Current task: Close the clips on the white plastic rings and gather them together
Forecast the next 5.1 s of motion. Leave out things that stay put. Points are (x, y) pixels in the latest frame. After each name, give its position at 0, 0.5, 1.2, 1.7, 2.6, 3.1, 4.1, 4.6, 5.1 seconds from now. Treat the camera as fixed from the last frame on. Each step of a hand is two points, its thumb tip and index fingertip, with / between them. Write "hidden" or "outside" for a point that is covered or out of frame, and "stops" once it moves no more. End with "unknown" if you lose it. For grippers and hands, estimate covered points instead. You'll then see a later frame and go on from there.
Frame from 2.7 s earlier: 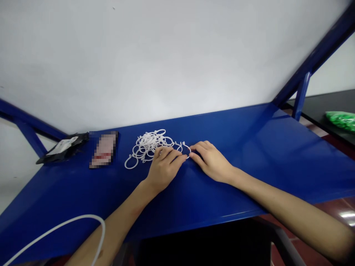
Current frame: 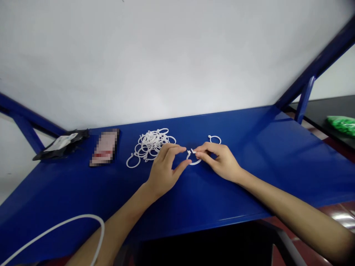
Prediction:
white plastic clip ring: (194, 157) (192, 162) (213, 143) stops
white plastic clip ring: hidden hidden hidden (172, 153) (194, 165) (197, 176) (213, 148) stops
white plastic clip ring: hidden hidden hidden hidden hidden hidden (186, 155) (192, 162) (199, 174)
left hand: (189, 159)/(187, 152) (187, 158)/(189, 161) (177, 156)/(174, 154) (174, 155)/(172, 159) (187, 161)/(190, 167) (188, 164)/(190, 167) (186, 156)/(190, 154) (189, 158)/(188, 159) (191, 164)/(192, 170)
right hand: (197, 154)/(194, 153) (195, 161)/(196, 164) (211, 138)/(211, 133) (197, 156)/(193, 148) (194, 161)/(195, 166) (194, 170)/(195, 175) (194, 161)/(188, 151) (194, 157)/(193, 165) (195, 167)/(195, 175)

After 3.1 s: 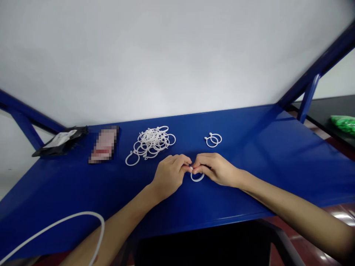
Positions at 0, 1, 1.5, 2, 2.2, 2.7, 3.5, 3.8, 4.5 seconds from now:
white plastic clip ring: (197, 174) (214, 147) (214, 147) (214, 147) (214, 147) hidden hidden hidden hidden
white plastic clip ring: hidden (186, 154) (192, 161) (199, 172) (202, 175) (207, 149) (202, 145) stops
white plastic clip ring: (170, 139) (170, 139) (170, 139) (170, 139) (170, 139) (170, 139) (194, 153) (193, 156) (197, 164)
left hand: (188, 163)/(190, 166) (186, 155)/(190, 152) (189, 156)/(188, 158) (191, 163)/(192, 169) (193, 164)/(192, 170) (173, 146)/(172, 141) (191, 160)/(193, 161) (189, 156)/(189, 158) (191, 160)/(190, 164)
right hand: (194, 169)/(195, 174) (194, 160)/(188, 150) (194, 156)/(192, 164) (195, 166)/(195, 173) (197, 170)/(197, 177) (203, 145)/(203, 142) (196, 152)/(195, 148) (197, 152)/(197, 153) (195, 159)/(195, 161)

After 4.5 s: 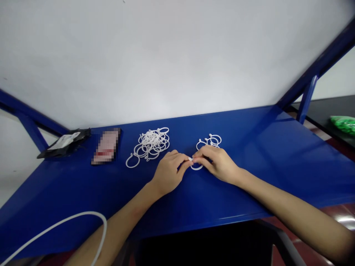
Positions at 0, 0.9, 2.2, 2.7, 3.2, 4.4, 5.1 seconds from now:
white plastic clip ring: hidden (185, 156) (194, 167) (198, 173) (205, 150) hidden hidden
white plastic clip ring: hidden hidden hidden hidden hidden (191, 152) (197, 161)
left hand: (191, 160)/(190, 164) (192, 163)/(186, 164) (186, 163)/(189, 168) (190, 164)/(188, 167) (168, 146)/(164, 145) (188, 159)/(184, 153) (187, 158)/(185, 155)
right hand: (195, 160)/(195, 161) (191, 158)/(190, 157) (195, 163)/(193, 168) (195, 169)/(196, 174) (202, 145)/(201, 144) (195, 150)/(195, 156) (196, 152)/(192, 154)

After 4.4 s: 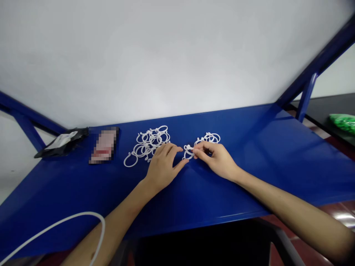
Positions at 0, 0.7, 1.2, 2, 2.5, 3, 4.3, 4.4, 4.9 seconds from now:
white plastic clip ring: (189, 151) (195, 160) (194, 161) (210, 145) hidden hidden hidden hidden hidden
white plastic clip ring: hidden hidden (180, 156) (180, 156) (188, 158) (189, 156) (190, 165) (191, 162) (209, 141)
left hand: (186, 158)/(182, 152) (186, 157)/(183, 154) (189, 158)/(188, 165) (183, 161)/(179, 159) (185, 156)/(186, 162) (186, 155)/(187, 157) (188, 160)/(189, 167) (188, 160)/(187, 159) (164, 145)/(163, 147)
right hand: (193, 149)/(193, 155) (194, 151)/(191, 153) (193, 156)/(194, 159) (205, 139)/(204, 137) (193, 163)/(187, 158) (194, 155)/(191, 151) (193, 165)/(193, 167) (193, 160)/(192, 161) (207, 137)/(206, 131)

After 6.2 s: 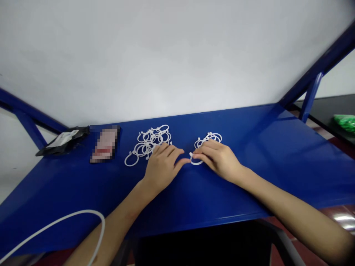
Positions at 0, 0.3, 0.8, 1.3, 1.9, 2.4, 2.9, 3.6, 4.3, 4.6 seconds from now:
white plastic clip ring: (196, 158) (211, 144) hidden hidden hidden hidden hidden hidden hidden hidden
white plastic clip ring: hidden (174, 149) (187, 153) (191, 155) (192, 163) (210, 161) stops
white plastic clip ring: hidden hidden (192, 164) (196, 163) (196, 163) (192, 152) (188, 153) (192, 159) stops
left hand: (187, 158)/(183, 155) (178, 152)/(176, 154) (191, 161)/(190, 163) (185, 154)/(184, 156) (187, 159)/(187, 166) (189, 159)/(187, 161) (188, 158)/(185, 161) (186, 158)/(186, 162) (187, 153)/(188, 154) (188, 154)/(188, 154)
right hand: (196, 156)/(194, 156) (207, 137)/(206, 133) (193, 155)/(195, 159) (195, 154)/(193, 152) (195, 163)/(191, 165) (195, 149)/(197, 151) (195, 154)/(196, 154) (199, 155)/(193, 158) (192, 157)/(191, 158) (195, 154)/(193, 155)

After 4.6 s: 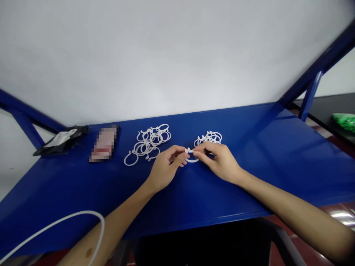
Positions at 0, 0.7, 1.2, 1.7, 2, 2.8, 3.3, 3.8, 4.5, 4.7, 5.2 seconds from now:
white plastic clip ring: (192, 155) (193, 155) (209, 143) hidden hidden hidden hidden hidden hidden hidden hidden
white plastic clip ring: hidden hidden hidden (185, 147) (189, 152) (192, 161) (199, 152) (195, 142) stops
white plastic clip ring: hidden hidden hidden hidden hidden hidden hidden (175, 139) (189, 154) (191, 157) (191, 158)
left hand: (188, 153)/(188, 153) (186, 153)/(186, 151) (160, 140)/(160, 142) (183, 150)/(183, 152) (184, 150)/(186, 154) (188, 157)/(190, 161) (179, 148)/(176, 144) (177, 148)/(178, 150) (185, 151)/(186, 151) (187, 155)/(188, 156) (187, 155)/(188, 156)
right hand: (195, 152)/(194, 154) (196, 154)/(193, 154) (207, 137)/(205, 134) (197, 152)/(191, 145) (193, 154)/(191, 154) (194, 156)/(192, 160) (198, 148)/(195, 145) (198, 148)/(192, 143) (195, 153)/(192, 151) (194, 156)/(193, 157) (193, 157)/(192, 159)

